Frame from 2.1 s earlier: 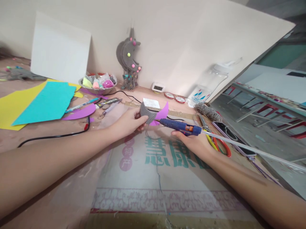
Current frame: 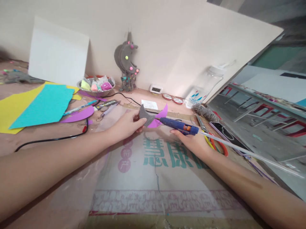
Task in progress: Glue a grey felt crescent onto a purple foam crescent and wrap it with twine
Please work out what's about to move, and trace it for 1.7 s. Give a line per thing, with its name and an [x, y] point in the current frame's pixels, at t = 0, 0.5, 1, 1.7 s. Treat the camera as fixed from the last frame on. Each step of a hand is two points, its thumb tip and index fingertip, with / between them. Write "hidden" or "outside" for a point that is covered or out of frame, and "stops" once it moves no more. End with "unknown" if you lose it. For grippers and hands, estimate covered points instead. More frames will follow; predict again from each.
blue hot glue gun: [179, 126] [177, 129] [177, 129] [185, 119]
right hand: [171, 129]/[173, 128] [169, 133]/[173, 132] [168, 134]/[172, 130] [179, 122]/[179, 133]

